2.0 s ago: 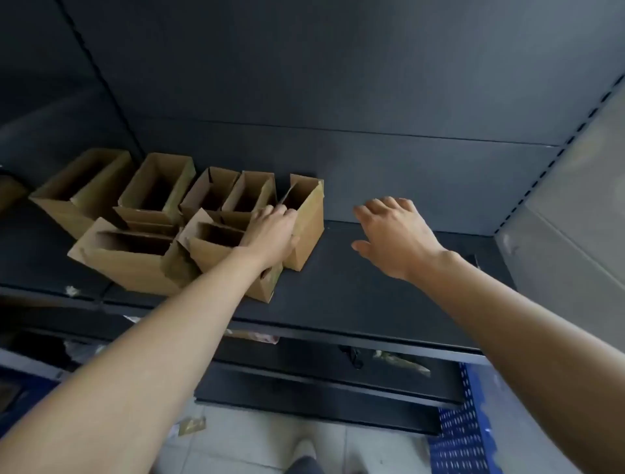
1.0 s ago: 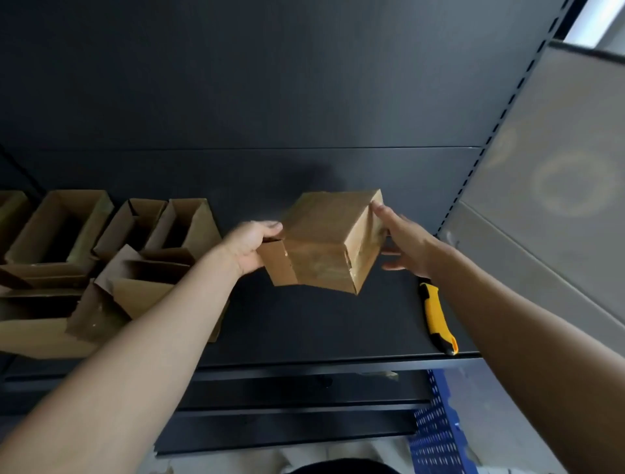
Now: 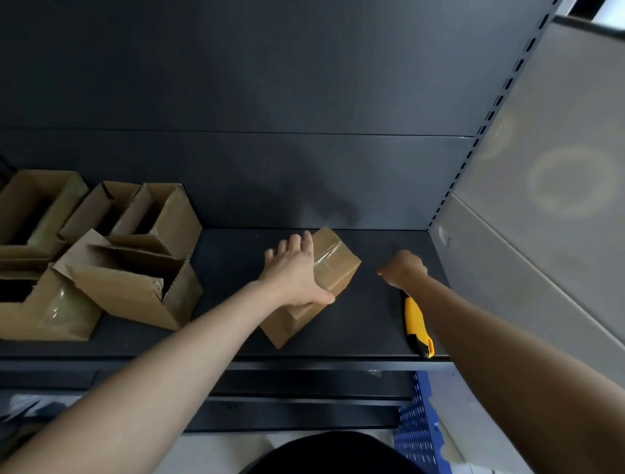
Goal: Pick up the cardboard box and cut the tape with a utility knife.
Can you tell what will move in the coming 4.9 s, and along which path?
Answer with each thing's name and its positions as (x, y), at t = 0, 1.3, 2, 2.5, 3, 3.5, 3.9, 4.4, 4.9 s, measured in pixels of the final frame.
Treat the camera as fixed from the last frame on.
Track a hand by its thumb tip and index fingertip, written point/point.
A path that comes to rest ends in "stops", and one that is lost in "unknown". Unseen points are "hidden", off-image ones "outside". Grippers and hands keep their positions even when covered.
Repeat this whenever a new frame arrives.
small cardboard box: (314, 283) (310, 267) (308, 273) (313, 269) (307, 269) (308, 279) (313, 294) (313, 283) (317, 283)
yellow and black utility knife: (415, 318) (403, 230) (389, 241) (447, 253) (413, 304) (408, 313) (415, 313) (413, 300) (378, 290)
left hand: (336, 296)/(309, 226) (309, 285)/(305, 228) (309, 287)/(307, 234) (304, 288)/(305, 235) (291, 290)/(303, 232) (291, 298)/(302, 240) (297, 306)/(312, 250) (296, 291)/(322, 250) (317, 287)/(318, 258)
right hand: (379, 268)/(397, 264) (354, 243)/(341, 245) (338, 253)/(337, 256) (402, 256)/(392, 254) (379, 261)/(382, 281) (364, 269)/(373, 297) (375, 285)/(391, 310) (365, 260)/(376, 272) (347, 266)/(349, 260)

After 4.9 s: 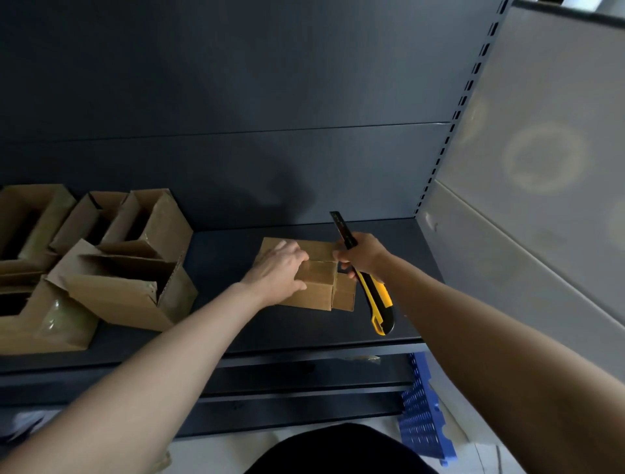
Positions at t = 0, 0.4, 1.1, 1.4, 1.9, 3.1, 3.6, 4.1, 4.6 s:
yellow and black utility knife: (366, 277) (364, 273) (380, 280) (369, 282) (351, 233) (446, 231) (375, 273) (371, 274) (388, 265)
left hand: (308, 279)/(308, 251) (309, 283)/(311, 258) (279, 261)/(308, 258) (326, 264)/(281, 233) (333, 286)/(303, 230) (288, 292)/(311, 236) (286, 270)/(311, 244) (331, 283)/(324, 258) (312, 279)/(315, 275)
right hand: (336, 256)/(339, 250) (333, 259)/(332, 248) (335, 267)/(346, 272) (328, 262)/(336, 272) (355, 235)/(355, 242) (402, 244)/(394, 242) (335, 250)/(346, 246) (334, 253)/(343, 262) (356, 252)/(377, 270)

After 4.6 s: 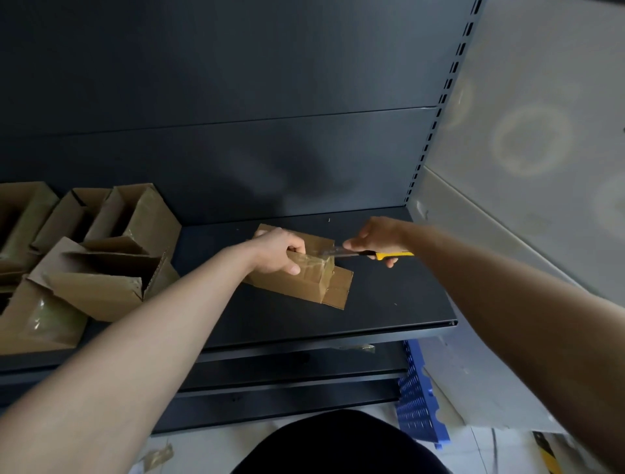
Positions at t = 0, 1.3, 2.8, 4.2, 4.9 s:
small cardboard box: (301, 269) (300, 272) (291, 270) (273, 271) (265, 277)
yellow and black utility knife: (376, 254) (401, 279) (398, 286) hidden hidden
left hand: (299, 271)/(302, 266) (297, 254)/(313, 229) (297, 247)/(304, 226) (254, 254)/(242, 250) (254, 249)/(231, 231)
right hand: (343, 242)/(366, 259) (353, 258)/(368, 272) (363, 255)/(368, 271) (279, 241)/(293, 243) (292, 240)/(294, 257)

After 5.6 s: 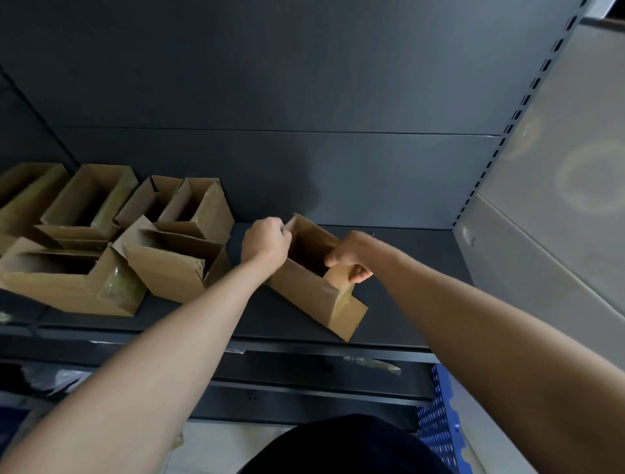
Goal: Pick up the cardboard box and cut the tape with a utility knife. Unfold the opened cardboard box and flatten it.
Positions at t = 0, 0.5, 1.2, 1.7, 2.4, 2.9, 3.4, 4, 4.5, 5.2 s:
small cardboard box: (314, 276) (299, 245) (311, 240) (337, 228) (340, 266) (409, 275) (393, 266) stops
yellow and black utility knife: hidden (407, 296) (407, 296) (407, 296) (412, 291) (433, 265) (351, 262) (329, 289) (351, 294) (349, 292)
taped cardboard box: (172, 262) (172, 262) (172, 262) (172, 262) (172, 262) (172, 262) (172, 262) (187, 277) (275, 257) (268, 256)
left hand: (281, 225)/(283, 236) (251, 192)/(249, 217) (284, 223)/(279, 212) (307, 229)/(293, 232) (283, 252)/(248, 248) (348, 251)/(335, 235) (253, 239)/(239, 220) (195, 241)/(193, 227) (229, 241)/(216, 235) (253, 225)/(225, 230)
right hand: (327, 264)/(341, 258) (343, 256)/(313, 221) (341, 221)/(346, 250) (366, 234)/(380, 239) (413, 300)/(417, 292) (419, 261)/(423, 258) (338, 256)/(344, 254) (319, 280)/(325, 280) (339, 258)/(348, 266) (299, 215)/(305, 244)

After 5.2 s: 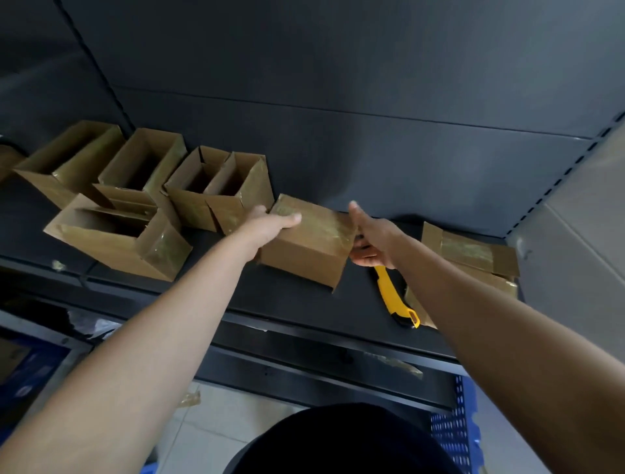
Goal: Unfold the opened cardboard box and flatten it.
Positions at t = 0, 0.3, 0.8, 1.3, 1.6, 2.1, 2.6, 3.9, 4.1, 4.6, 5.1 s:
yellow and black utility knife: (391, 291) (389, 292) (393, 247) (328, 236) (318, 234) (364, 229) (416, 247) (409, 207) (402, 193) (480, 204) (385, 255)
taped cardboard box: (308, 241) (307, 248) (314, 257) (315, 263) (315, 262) (314, 261) (318, 259) (323, 256) (324, 256) (318, 253) (330, 258)
left hand: (300, 208)/(269, 210) (289, 216)/(277, 203) (313, 241)/(285, 210) (304, 252)/(282, 218) (304, 251)/(284, 217) (304, 248)/(283, 215) (305, 248)/(286, 213) (320, 270)/(308, 224) (317, 267)/(311, 224) (298, 266)/(308, 219) (320, 255)/(333, 232)
right hand: (349, 204)/(349, 234) (367, 288)/(385, 283) (357, 210)/(365, 226) (346, 229)/(350, 244) (344, 229)/(350, 239) (347, 232)/(347, 236) (418, 230)/(427, 249) (359, 226)/(345, 223) (367, 215)/(352, 212) (431, 217)/(428, 214) (347, 243)/(359, 247)

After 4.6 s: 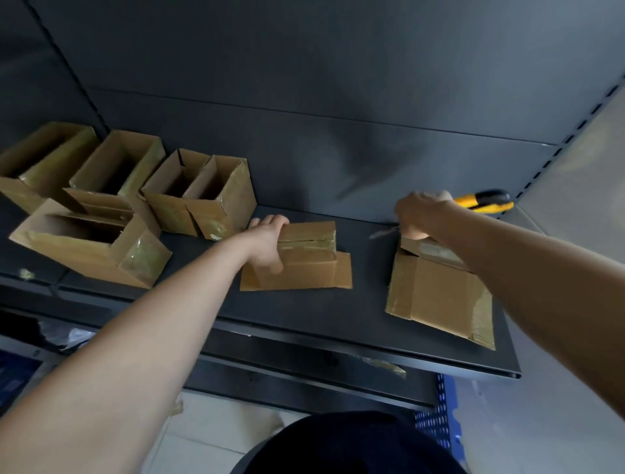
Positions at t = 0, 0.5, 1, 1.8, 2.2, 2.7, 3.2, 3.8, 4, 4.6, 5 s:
yellow and black utility knife: (454, 207) (363, 258) (363, 258) (362, 256) (361, 257) (397, 269) (367, 262) (364, 265) (363, 268) (390, 279) (349, 264)
taped cardboard box: (301, 256) (314, 260) (313, 263) (314, 262) (314, 264) (307, 265) (306, 267) (311, 271) (311, 270) (307, 262) (306, 259)
left hand: (280, 270)/(289, 223) (301, 259)/(314, 236) (320, 271)/(316, 244) (318, 268)/(320, 239) (317, 275)/(316, 249) (320, 261)/(320, 252) (309, 260)/(313, 256) (312, 262)/(317, 260) (312, 263)/(317, 261) (314, 254)/(313, 253) (314, 245)/(315, 248)
right hand: (409, 220)/(407, 217) (329, 246)/(341, 250) (333, 245)/(341, 250) (332, 242)/(341, 249) (330, 246)/(339, 250) (359, 242)/(368, 255) (346, 258)/(371, 267) (344, 264)/(368, 272) (343, 267)/(366, 273) (351, 270)/(371, 284) (358, 261)/(354, 276)

